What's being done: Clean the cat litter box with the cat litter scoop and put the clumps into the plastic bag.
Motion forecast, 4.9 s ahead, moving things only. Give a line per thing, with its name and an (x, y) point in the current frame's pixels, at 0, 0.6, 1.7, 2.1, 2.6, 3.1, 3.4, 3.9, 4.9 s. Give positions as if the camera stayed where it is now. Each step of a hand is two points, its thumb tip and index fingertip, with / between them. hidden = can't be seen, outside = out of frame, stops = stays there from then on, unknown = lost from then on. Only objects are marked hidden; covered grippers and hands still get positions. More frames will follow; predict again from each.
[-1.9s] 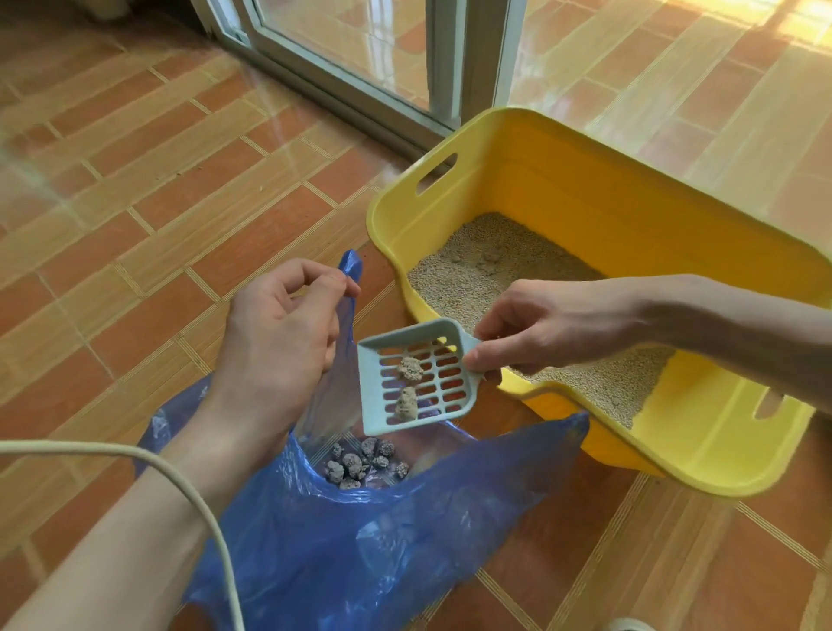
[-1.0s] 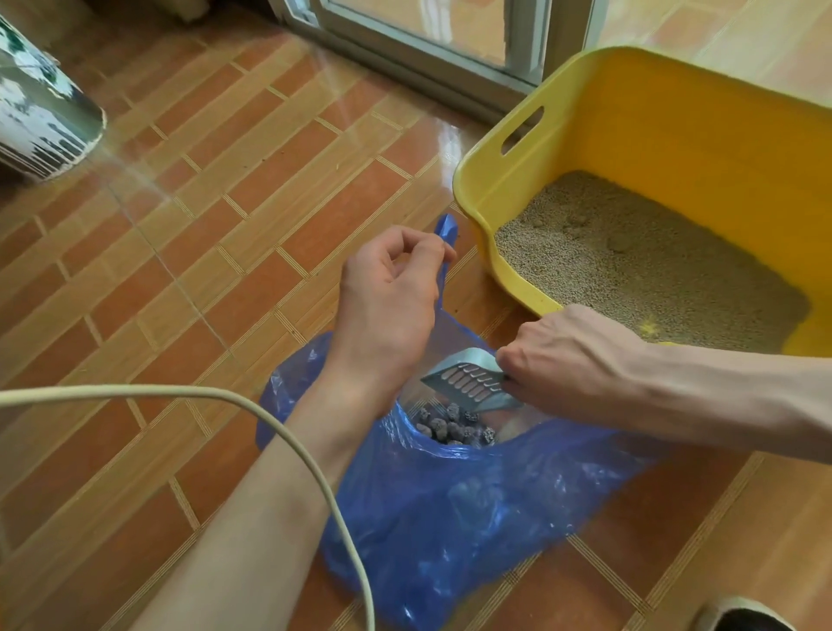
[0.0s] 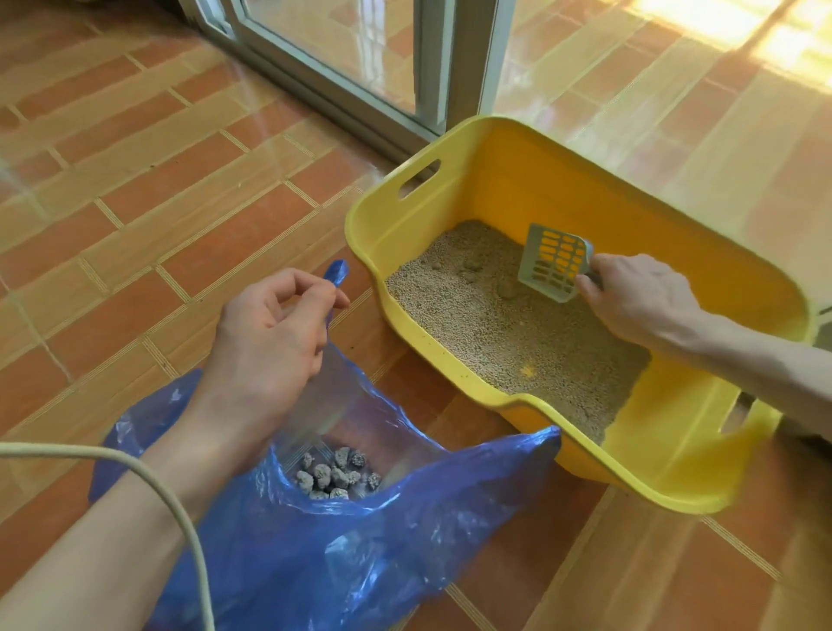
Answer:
light blue slotted litter scoop: (556, 263) (527, 288) (503, 287) (501, 288) (433, 320) (355, 421) (343, 437) (353, 401) (514, 250)
blue plastic bag: (325, 520) (329, 514) (333, 523) (331, 526) (319, 533) (306, 555) (301, 558) (307, 545) (327, 507)
left hand: (323, 288)/(341, 307) (328, 286)/(346, 308) (325, 290)/(344, 313) (314, 290)/(335, 312) (278, 281)/(302, 300) (275, 284)/(298, 307) (278, 288)/(301, 310) (292, 285)/(312, 308) (303, 292)/(323, 312)
right hand: (579, 271)/(597, 284) (549, 295)/(552, 310) (524, 307)/(517, 332) (522, 306)/(516, 335) (476, 330)/(503, 371) (389, 408)/(433, 405) (383, 425)/(408, 425) (395, 401)/(440, 400) (538, 250)/(549, 267)

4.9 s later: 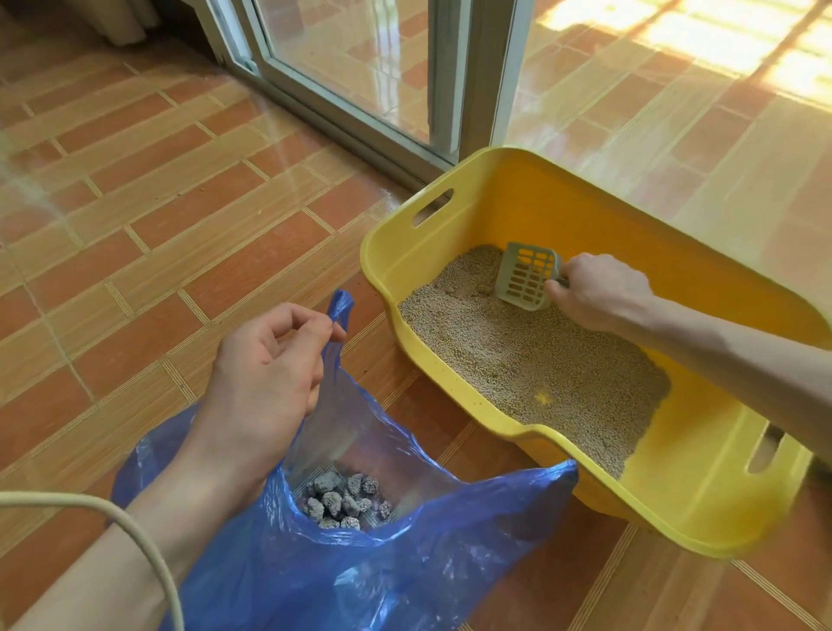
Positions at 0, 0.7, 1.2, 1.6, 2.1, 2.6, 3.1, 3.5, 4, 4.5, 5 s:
light blue slotted litter scoop: (528, 276) (484, 280) (469, 288) (465, 289) (452, 286) (477, 287) (446, 313) (387, 424) (351, 465) (358, 442) (405, 392)
blue plastic bag: (338, 540) (335, 547) (335, 547) (334, 545) (335, 544) (336, 546) (327, 558) (319, 583) (308, 584) (310, 579) (320, 567)
left hand: (320, 320)/(339, 340) (315, 322)/(334, 343) (314, 324)/(331, 346) (309, 326)/(328, 346) (311, 324)/(328, 346) (315, 325)/(333, 344) (299, 319)/(319, 340) (276, 312)/(299, 332) (271, 317)/(293, 340) (285, 317)/(307, 339) (310, 317)/(330, 338)
right hand: (552, 276)/(563, 292) (496, 290)/(492, 296) (483, 301)/(481, 317) (481, 299)/(482, 320) (478, 300)/(479, 324) (501, 305)/(498, 329) (488, 327)/(500, 365) (431, 417)/(484, 427) (387, 446)/(415, 440) (410, 441)/(439, 444) (447, 390)/(494, 407)

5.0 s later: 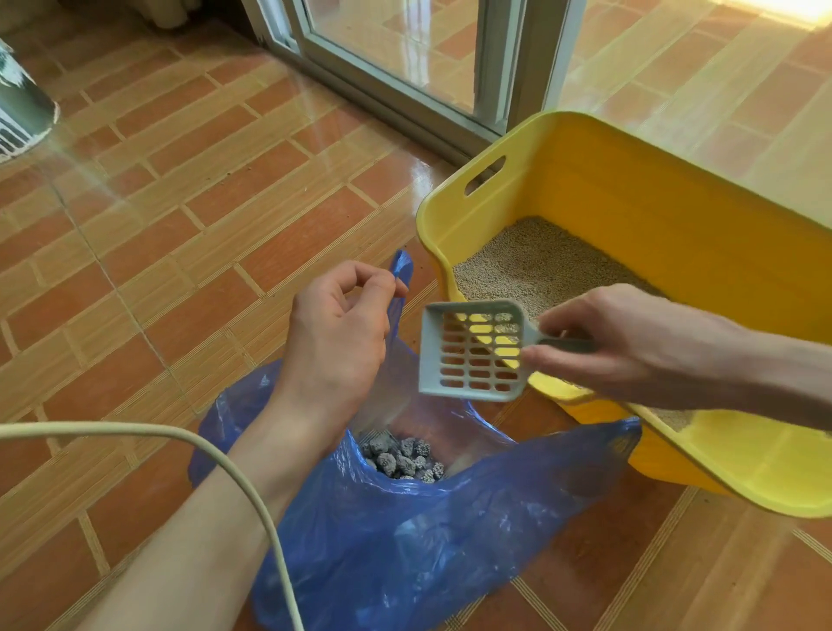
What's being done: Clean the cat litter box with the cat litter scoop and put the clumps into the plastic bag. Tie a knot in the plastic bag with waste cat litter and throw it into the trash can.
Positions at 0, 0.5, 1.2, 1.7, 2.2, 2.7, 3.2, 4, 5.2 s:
light blue slotted litter scoop: (476, 349) (680, 329) (658, 346) (627, 348) stops
blue plastic bag: (400, 505) (404, 497) (416, 497) (404, 506) (378, 521) (219, 622) hidden (202, 438) (259, 428)
left hand: (382, 276)/(402, 297) (421, 262)/(440, 283) (431, 264)/(446, 285) (402, 269)/(421, 287) (333, 247)/(356, 273) (32, 209)/(67, 303) unknown
right hand: (517, 347)/(561, 365) (722, 351)/(736, 345) (714, 373)/(756, 371) (598, 359)/(595, 348) (577, 418)/(598, 424) (248, 338)/(311, 351) unknown

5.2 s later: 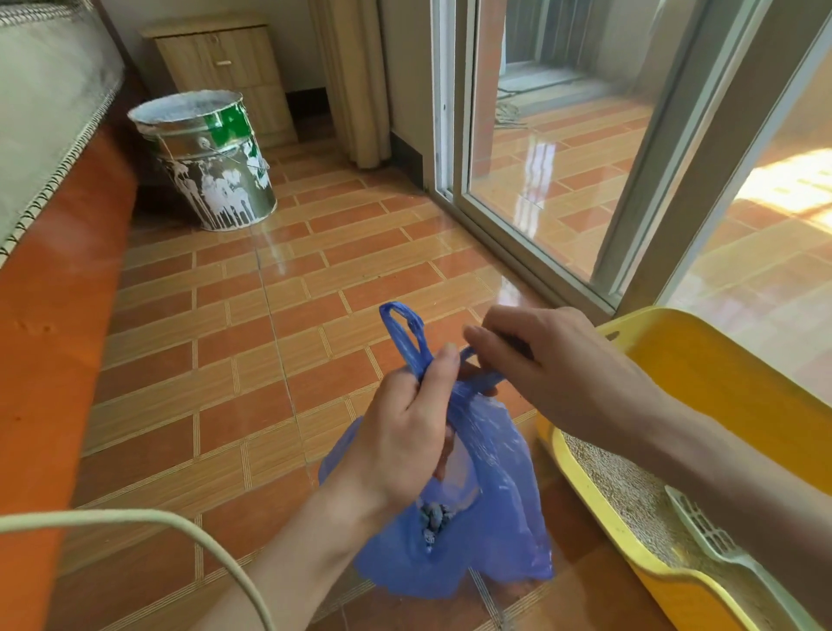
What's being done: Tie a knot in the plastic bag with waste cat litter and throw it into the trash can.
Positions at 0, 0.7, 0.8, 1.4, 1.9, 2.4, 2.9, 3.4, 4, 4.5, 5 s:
blue plastic bag: (455, 501) (456, 513) (462, 513) (437, 488) (428, 480) (440, 466) (446, 486) (457, 508) (462, 521) (457, 506) (464, 497)
left hand: (452, 346)/(492, 402) (487, 412)/(506, 412) (486, 422)/(504, 413) (414, 397)/(421, 380) (396, 368)/(393, 374) (349, 354)/(309, 400) (349, 415)/(298, 435) (345, 458)/(318, 466) (333, 476)/(334, 490) (376, 379)/(390, 392) (471, 397)/(474, 378)
right hand: (469, 327)/(491, 363) (524, 342)/(511, 363) (502, 349)/(476, 365) (452, 347)/(421, 385) (460, 335)/(465, 377) (514, 319)/(514, 336) (552, 374)/(568, 392) (586, 405)/(601, 417) (601, 432)/(614, 441) (577, 392)/(570, 405) (479, 379)/(459, 371)

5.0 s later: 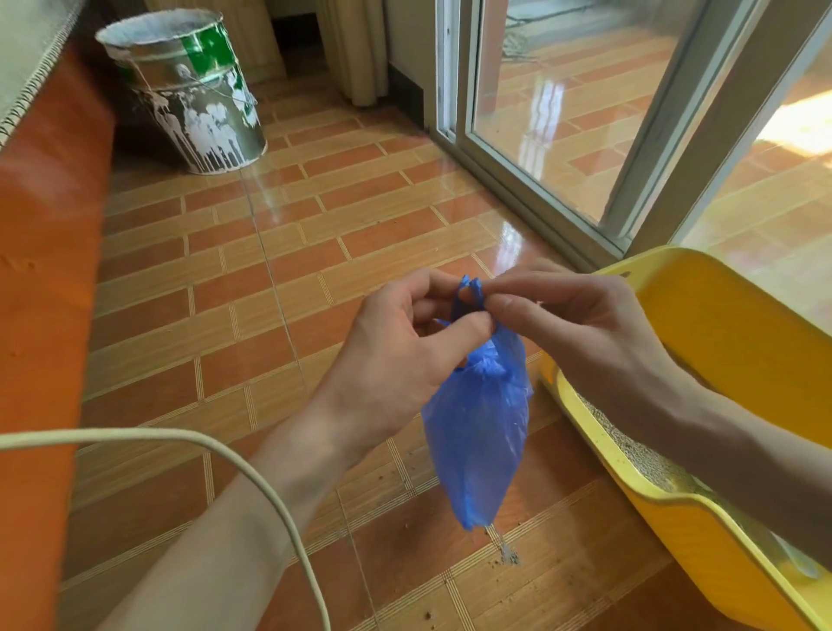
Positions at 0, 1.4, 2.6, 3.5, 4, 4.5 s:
blue plastic bag: (477, 419) outside hidden hidden hidden outside
left hand: (486, 321)/(488, 302) outside unknown
right hand: (495, 301)/(474, 293) outside unknown

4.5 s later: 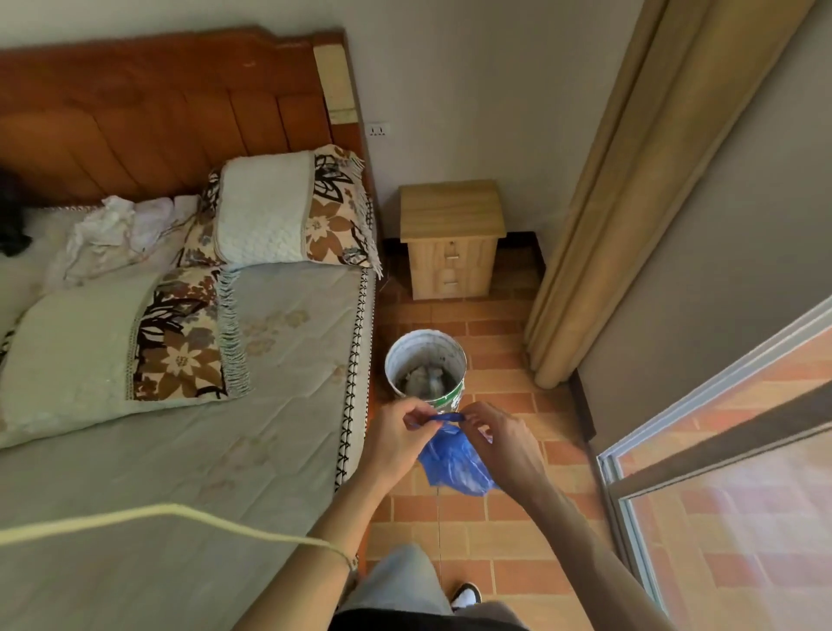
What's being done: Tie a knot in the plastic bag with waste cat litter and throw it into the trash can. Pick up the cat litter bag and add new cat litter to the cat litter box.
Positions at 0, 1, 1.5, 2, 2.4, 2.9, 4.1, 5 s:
blue plastic bag: (454, 459) (416, 314) (416, 345) (422, 368) (427, 372) (427, 372) (427, 372) hidden
left hand: (439, 425)/(440, 418) (410, 316)/(412, 313) (414, 346)/(415, 344) (417, 365)/(418, 365) (411, 344)/(410, 341) (403, 266)/(399, 261) (635, 375)/(652, 349) outside
right hand: (466, 426)/(459, 419) (430, 314)/(426, 310) (429, 346)/(426, 345) (429, 364)/(427, 363) (429, 351)/(428, 345) (424, 277)/(432, 267) (673, 429)/(740, 441) outside

